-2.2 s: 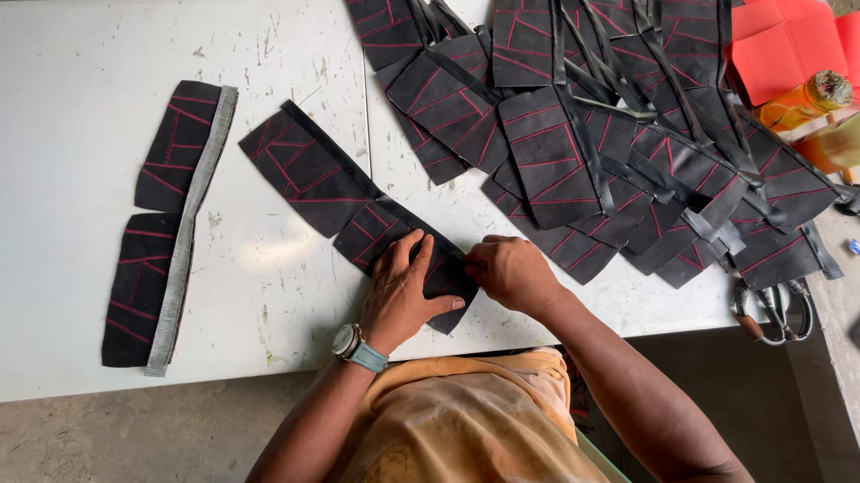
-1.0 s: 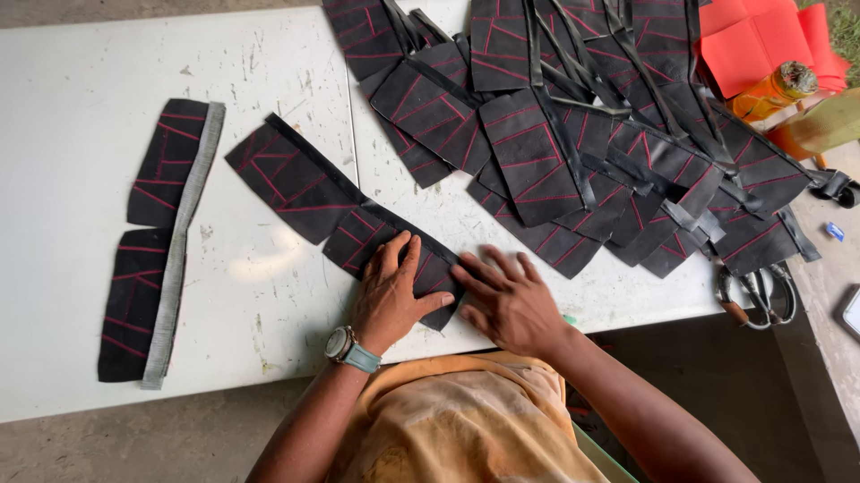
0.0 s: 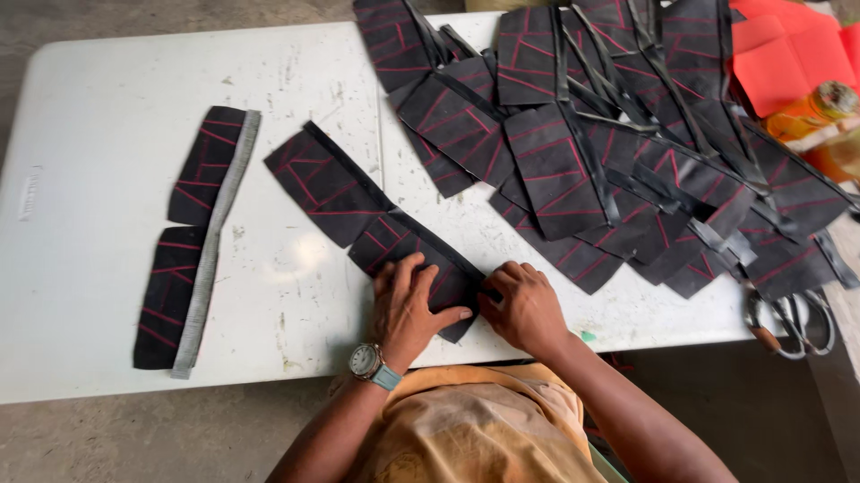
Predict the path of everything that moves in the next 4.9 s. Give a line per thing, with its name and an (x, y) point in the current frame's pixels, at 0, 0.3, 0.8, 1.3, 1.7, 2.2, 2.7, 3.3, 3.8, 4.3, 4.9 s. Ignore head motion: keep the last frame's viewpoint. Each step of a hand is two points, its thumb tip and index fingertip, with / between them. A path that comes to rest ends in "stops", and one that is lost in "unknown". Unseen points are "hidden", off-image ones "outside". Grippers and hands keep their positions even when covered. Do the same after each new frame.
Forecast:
black two-panel piece with red stitching: (370, 229) (366, 228) (363, 227) (365, 233) (363, 221) (364, 226) (364, 235) (372, 234) (369, 244) (458, 314) outside
black two-panel piece with red stitching: (192, 225) (192, 225) (192, 225) (192, 225) (192, 225) (192, 225) (192, 225) (192, 225) (192, 225) (192, 225) (232, 235)
left hand: (464, 313)/(432, 267) (459, 312)/(427, 267) (460, 315)/(429, 270) (440, 310)/(414, 269) (402, 273)/(366, 215) (398, 274)/(351, 216) (400, 276)/(364, 216) (404, 279)/(367, 218) (431, 372)/(419, 288) (408, 343)/(392, 285) (260, 246)/(252, 232)
right hand: (483, 296)/(488, 288) (470, 277)/(481, 278) (407, 230)/(418, 227) (378, 202)/(389, 201) (357, 163)/(367, 163) (319, 167)/(318, 133) (451, 313)/(447, 281) (424, 249)/(419, 212) (484, 379)/(476, 315) (550, 315)/(535, 297) (600, 201)/(574, 168)

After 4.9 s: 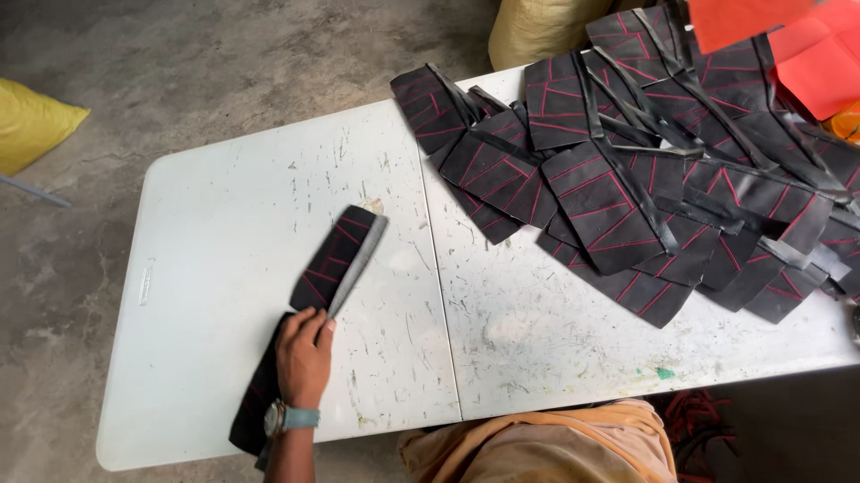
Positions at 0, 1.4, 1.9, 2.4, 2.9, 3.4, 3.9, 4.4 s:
black two-panel piece with red stitching: (750, 19) (571, 166) stops
black two-panel piece with red stitching: (305, 315) (390, 356) (422, 375) (429, 371) (425, 371) (423, 374) stops
left hand: (329, 321)/(321, 310) (395, 344)/(381, 326) (497, 316)/(486, 293) (497, 289)/(495, 289) (496, 277)/(487, 284) (485, 303)/(470, 291) (422, 286)/(411, 301) (479, 295)/(468, 302)
right hand: (643, 244)/(611, 217) (485, 352)/(441, 307) (516, 360)/(507, 319) (515, 352)/(514, 308) (512, 349)/(519, 313) (509, 342)/(505, 294) (509, 341)/(497, 295) (506, 342)/(494, 295)

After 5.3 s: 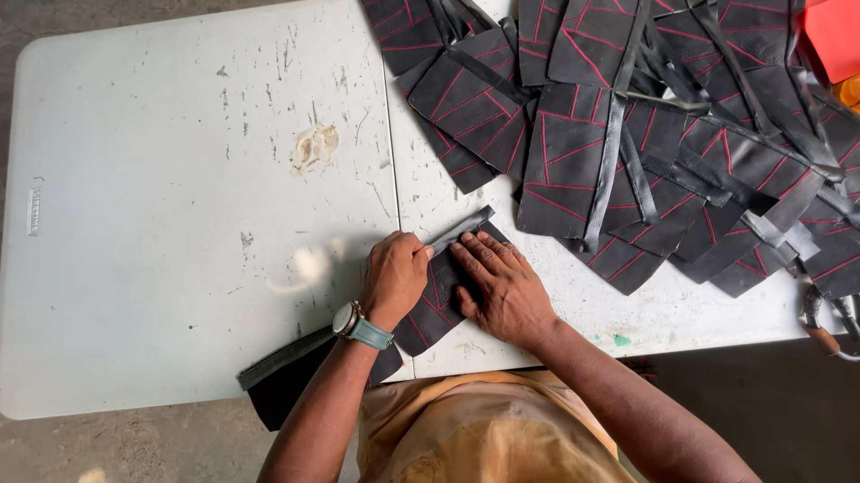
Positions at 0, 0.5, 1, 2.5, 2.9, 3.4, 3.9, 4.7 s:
black two-panel piece with red stitching: (391, 334) (382, 329) (379, 329) (420, 297) (414, 305) (421, 303) (417, 301) (434, 275)
left hand: (429, 246)/(418, 255) (407, 266)/(397, 272) (403, 275)/(393, 279) (388, 283)/(384, 285) (382, 287)/(371, 289) (370, 291)/(361, 296) (345, 302)/(340, 305) (359, 288)/(351, 291)
right hand: (459, 291)/(455, 245) (449, 282)/(439, 240) (442, 302)/(419, 264) (425, 319)/(413, 284) (411, 316)/(395, 281) (419, 328)/(384, 292) (409, 320)/(382, 287) (407, 317)/(391, 282)

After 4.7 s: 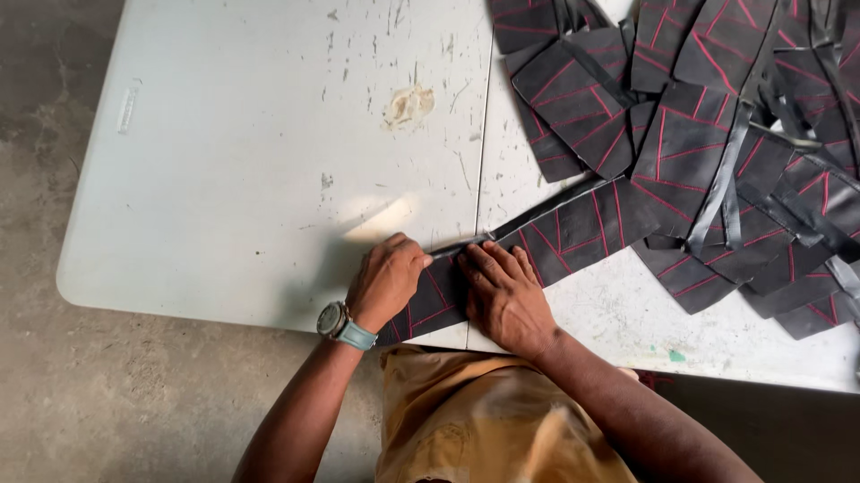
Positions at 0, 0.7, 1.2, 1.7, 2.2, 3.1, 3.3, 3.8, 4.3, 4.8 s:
black two-panel piece with red stitching: (504, 266) (502, 274) (509, 270) (507, 271) (508, 276) (501, 274) (501, 278) (508, 277) (462, 238) (458, 243)
left hand: (427, 264)/(417, 266) (411, 263)/(402, 267) (398, 259)/(390, 262) (380, 262)/(372, 266) (362, 267)/(355, 270) (364, 268)/(331, 277) (358, 268)/(328, 280) (350, 263)/(325, 259) (447, 215)/(416, 165) (460, 233)/(423, 160)
right hand: (469, 301)/(461, 264) (456, 303)/(427, 265) (445, 299)/(415, 259) (434, 301)/(407, 264) (421, 303)/(392, 269) (418, 305)/(381, 259) (451, 292)/(421, 254) (520, 284)/(514, 242) (481, 264)/(499, 223) (436, 177)/(435, 142)

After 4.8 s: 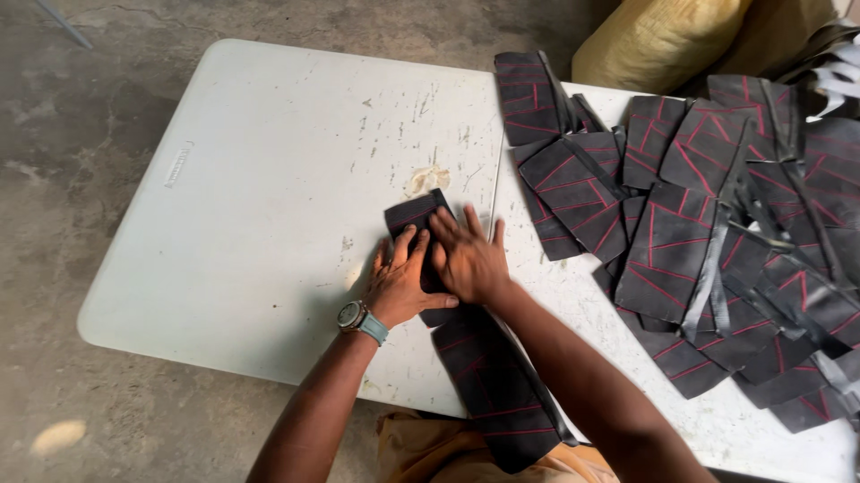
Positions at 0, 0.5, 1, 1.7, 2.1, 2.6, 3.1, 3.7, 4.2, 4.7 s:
black two-panel piece with red stitching: (454, 315) (459, 318) (460, 319) (462, 322) (458, 322) (470, 326) (471, 325) (455, 279) (443, 280) (442, 284)
left hand: (456, 305)/(422, 233) (458, 303)/(422, 226) (459, 307)/(424, 230) (462, 307)/(427, 232) (461, 305)/(422, 232) (467, 309)/(429, 236) (467, 308)/(431, 236) (465, 266)/(437, 199) (488, 356)/(449, 272) (488, 357)/(446, 273)
right hand: (436, 251)/(435, 218) (474, 312)/(470, 272) (455, 258)/(454, 219) (471, 309)/(466, 270) (476, 290)/(478, 262) (444, 210)/(448, 205) (447, 210)/(453, 209) (526, 355)/(532, 339) (474, 279)/(485, 277) (492, 322)/(503, 313)

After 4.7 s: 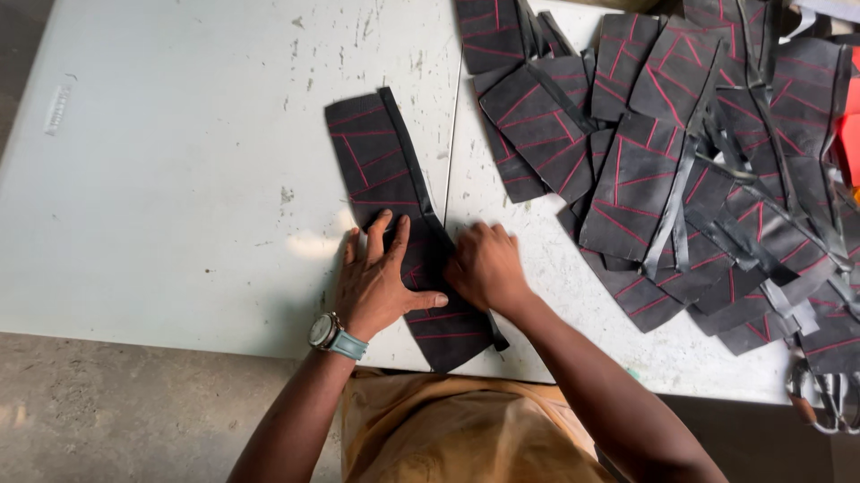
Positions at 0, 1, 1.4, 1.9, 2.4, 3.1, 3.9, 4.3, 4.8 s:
black two-panel piece with red stitching: (398, 228) (396, 221) (395, 219) (399, 221) (398, 222) (386, 209) (386, 213) (383, 216) (388, 210)
left hand: (445, 303)/(401, 217) (444, 299)/(402, 214) (444, 298)/(401, 212) (447, 299)/(403, 213) (445, 302)/(402, 217) (435, 297)/(421, 235) stops
right hand: (453, 266)/(464, 257) (471, 296)/(473, 269) (454, 264)/(466, 257) (453, 261)/(464, 256) (493, 321)/(503, 312) (453, 270)/(447, 234) (441, 224)/(449, 216) (423, 219)/(430, 210) (437, 236)/(448, 228)

